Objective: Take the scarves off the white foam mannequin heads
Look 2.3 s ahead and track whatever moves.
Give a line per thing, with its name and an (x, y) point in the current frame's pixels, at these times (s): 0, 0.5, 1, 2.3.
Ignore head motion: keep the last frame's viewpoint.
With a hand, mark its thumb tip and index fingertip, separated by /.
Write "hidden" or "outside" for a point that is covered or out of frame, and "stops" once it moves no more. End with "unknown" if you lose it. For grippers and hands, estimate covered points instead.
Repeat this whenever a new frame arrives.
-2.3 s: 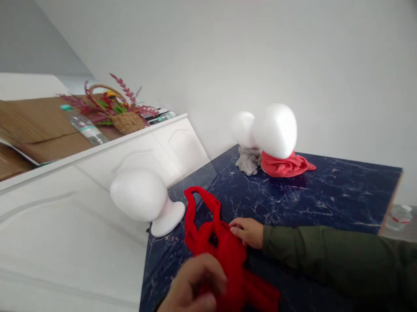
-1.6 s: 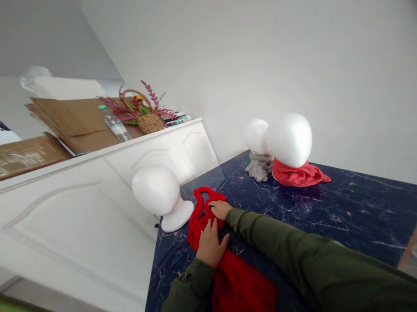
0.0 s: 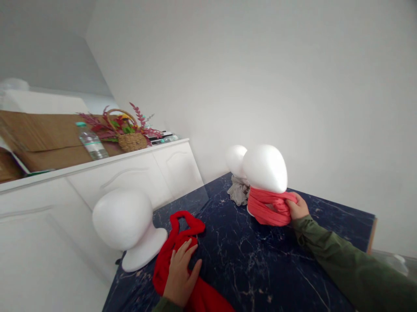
coral pink scarf: (270, 208) (253, 242) (247, 251) (275, 224)
white foam mannequin head: (265, 172) (240, 197) (232, 199) (229, 207)
left hand: (195, 263)/(196, 249) (257, 284)/(259, 250) (235, 272)/(237, 263) (208, 238)/(198, 228)
right hand: (286, 200)/(284, 199) (265, 228)/(264, 228) (267, 218)/(261, 231) (286, 210)/(284, 211)

